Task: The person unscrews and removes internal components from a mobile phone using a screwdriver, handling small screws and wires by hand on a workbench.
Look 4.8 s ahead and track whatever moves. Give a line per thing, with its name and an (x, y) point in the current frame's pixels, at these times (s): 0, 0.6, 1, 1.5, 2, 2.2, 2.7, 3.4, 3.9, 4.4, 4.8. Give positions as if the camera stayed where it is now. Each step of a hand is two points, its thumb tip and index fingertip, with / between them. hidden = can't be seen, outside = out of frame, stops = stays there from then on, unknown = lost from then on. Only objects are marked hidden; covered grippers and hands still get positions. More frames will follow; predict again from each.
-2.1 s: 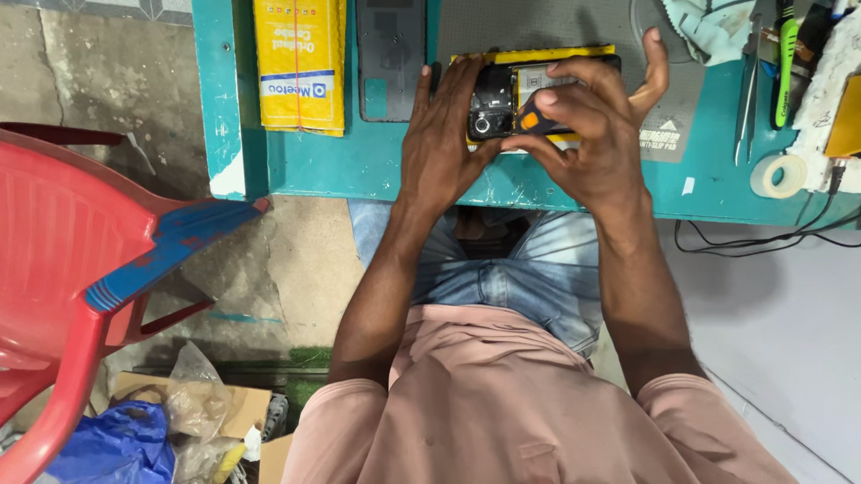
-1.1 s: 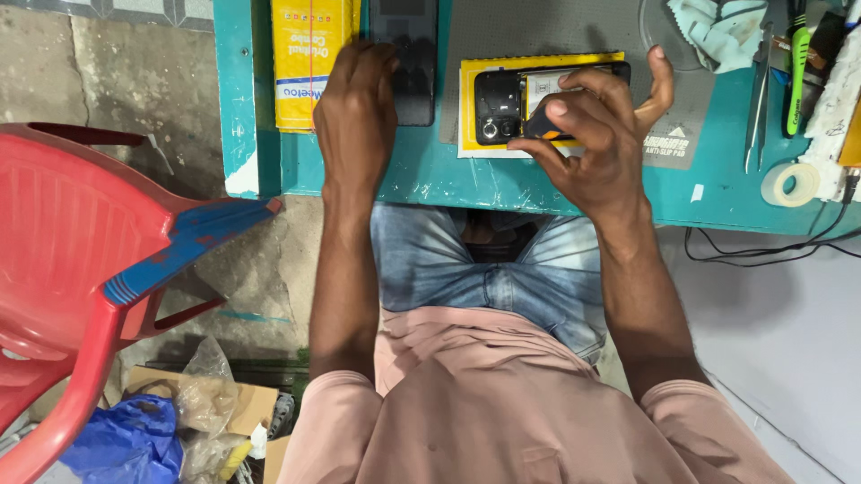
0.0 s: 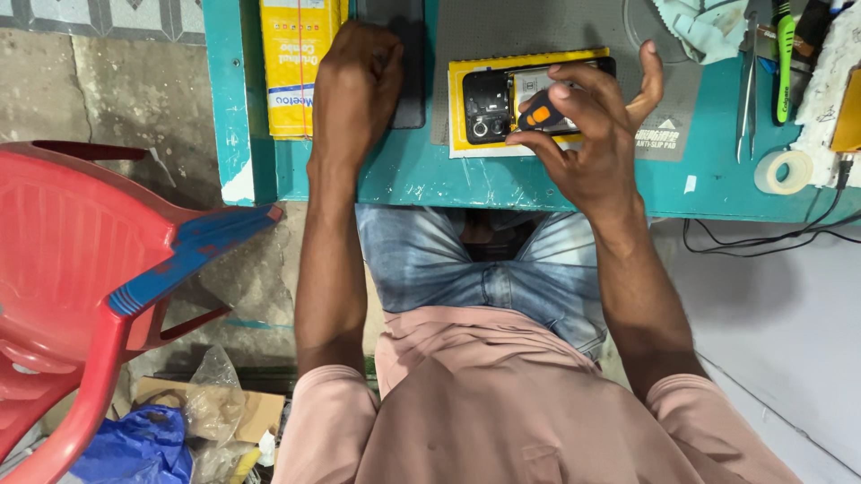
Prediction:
black and orange screwdriver: (540, 113) (625, 174) (613, 204) (598, 215) (597, 216) (596, 217) (588, 202) (675, 162) (675, 96) (668, 92) (660, 72)
left hand: (395, 56)/(388, 45) (476, 200)/(476, 189) (500, 212)/(499, 199) (497, 208)/(493, 179) (500, 209)/(493, 176) (500, 209)/(493, 176) (498, 207)/(491, 176) (563, 165)/(586, 124) (568, 104)/(607, 45) (566, 107)/(612, 46) (555, 154)/(553, 49)
right hand: (510, 142)/(555, 90) (573, 185)/(697, 162) (572, 208)/(688, 202) (552, 217)/(664, 218) (551, 217)/(661, 218) (551, 214)/(663, 219) (559, 197)/(646, 188) (627, 162)/(753, 165) (634, 115)/(739, 91) (625, 107)/(728, 86) (613, 87)/(706, 48)

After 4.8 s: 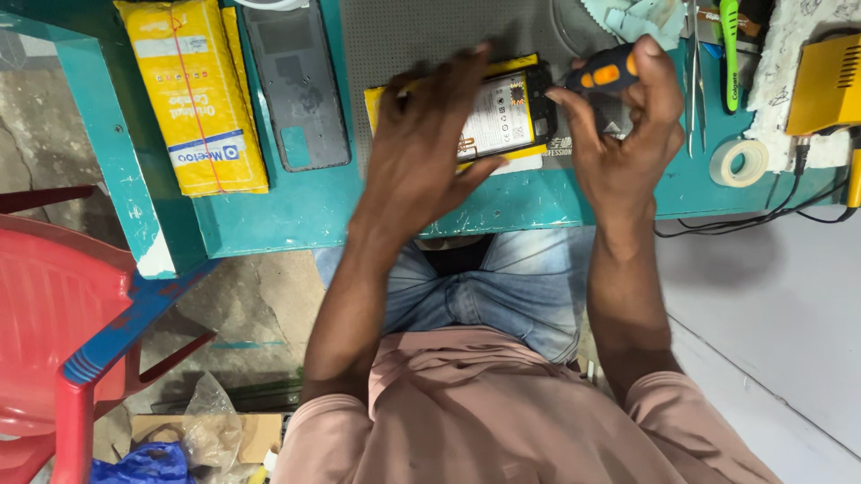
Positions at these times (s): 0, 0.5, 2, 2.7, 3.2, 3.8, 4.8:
black and orange screwdriver: (601, 73) (591, 73) (587, 69) (578, 80) (583, 73) (580, 72) (575, 60)
left hand: (501, 168)/(474, 58) (440, 178)/(424, 86) (441, 180)/(398, 88) stops
right hand: (556, 88)/(646, 49) (558, 90)/(629, 50) (553, 94)/(619, 44) (541, 102)/(596, 54) (542, 93)/(619, 43) (549, 90)/(600, 51) (537, 80)/(597, 18)

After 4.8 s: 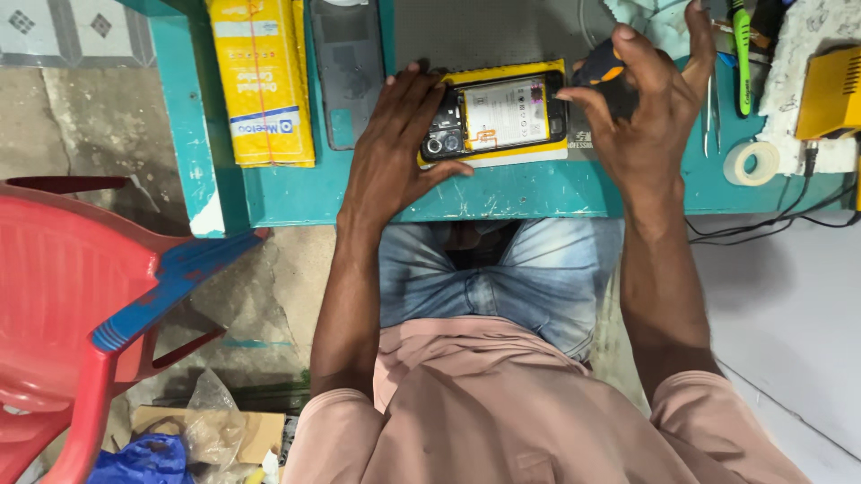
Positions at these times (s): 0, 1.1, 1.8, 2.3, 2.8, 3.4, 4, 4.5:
black and orange screwdriver: (600, 66) (725, 153) (641, 225) (646, 241) (645, 248) (644, 244) (669, 159) (640, 118)
left hand: (472, 177)/(437, 86) (379, 102)/(380, 91) (527, 191)/(534, 164) (524, 189)/(526, 175) (528, 191)/(528, 181) (529, 192)/(530, 181) (569, 168)/(575, 149) (535, 128)/(577, 75)
right hand: (564, 86)/(623, 27) (657, 152)/(804, 153) (594, 208)/(720, 232) (602, 223)/(724, 255) (599, 235)/(720, 270) (597, 234)/(715, 264) (624, 165)/(745, 162) (602, 125)/(703, 103)

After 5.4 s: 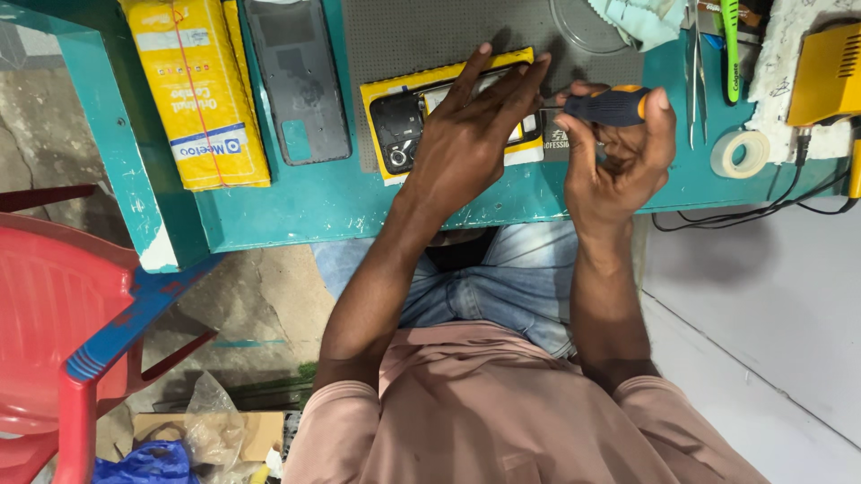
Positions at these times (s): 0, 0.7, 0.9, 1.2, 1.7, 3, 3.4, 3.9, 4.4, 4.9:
black and orange screwdriver: (601, 108) (602, 74) (597, 71) (596, 88) (602, 75) (582, 77) (573, 88) (585, 67) (584, 76) (582, 86)
left hand: (497, 115)/(543, 56) (274, 108)/(270, 81) (263, 99)/(264, 81) (289, 75)/(298, 59) (283, 75)/(300, 68) (472, 271)/(471, 261) (472, 270)/(472, 262) (473, 268)/(474, 256) (469, 265)/(472, 251) (475, 265)/(480, 251)
right hand: (567, 112)/(661, 91) (561, 85)/(650, 33) (559, 90)/(642, 43) (560, 109)/(641, 64) (560, 102)/(642, 42) (545, 97)/(623, 52) (541, 110)/(596, 71) (540, 94)/(620, 32) (562, 97)/(612, 44) (545, 100)/(607, 57)

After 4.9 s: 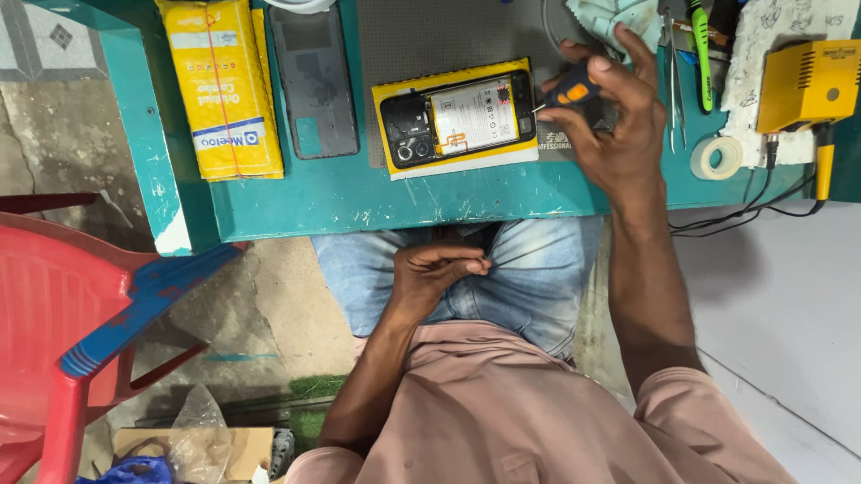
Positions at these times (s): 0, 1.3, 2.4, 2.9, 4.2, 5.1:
black and orange screwdriver: (570, 90) (630, 199) (612, 198) (602, 140) (588, 127) (571, 113)
tiny screw: (486, 265) (495, 195) (536, 189) hidden hidden hidden
left hand: (473, 265)/(477, 252) (484, 203)/(472, 187) (528, 200)/(527, 186) (504, 149)/(543, 103) (496, 146)/(526, 91) (423, 170)/(378, 108)
right hand: (538, 107)/(592, 61) (587, 203)/(723, 203) (584, 196)/(667, 189) (571, 149)/(651, 131) (563, 136)/(632, 110) (540, 129)/(596, 90)

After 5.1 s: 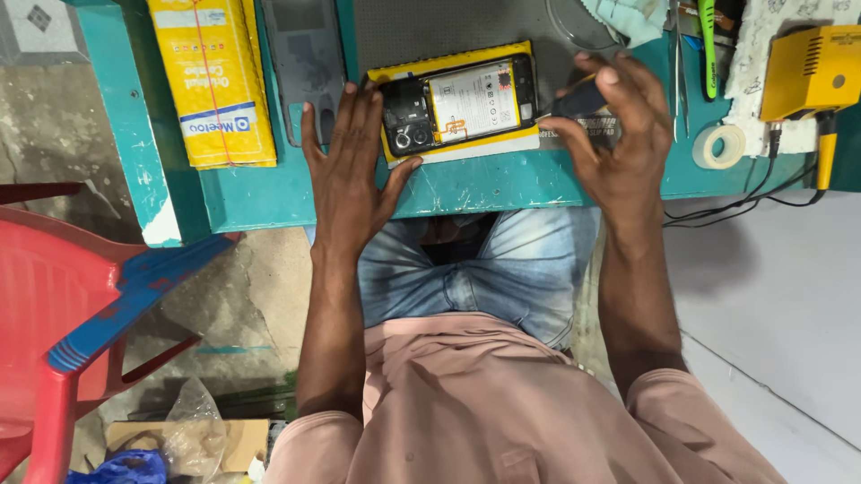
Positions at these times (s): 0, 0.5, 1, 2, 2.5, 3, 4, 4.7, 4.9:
black and orange screwdriver: (576, 102) (570, 109) (565, 113) (570, 107) (566, 104) (564, 113) (698, 130) (632, 169) (575, 178)
left hand: (421, 160)/(374, 95) (423, 163)/(369, 89) (422, 167)/(370, 89) (422, 161)/(370, 86) (421, 161)/(368, 84) (422, 161)/(369, 83) (326, 114)/(334, 102) (411, 182)/(406, 173) (433, 201)/(428, 187)
right hand: (543, 119)/(603, 78) (538, 137)/(596, 85) (524, 126)/(593, 75) (533, 132)/(589, 78) (531, 122)/(580, 85) (535, 123)/(575, 82) (649, 127)/(788, 122) (587, 165)/(713, 155) (533, 182)/(647, 161)

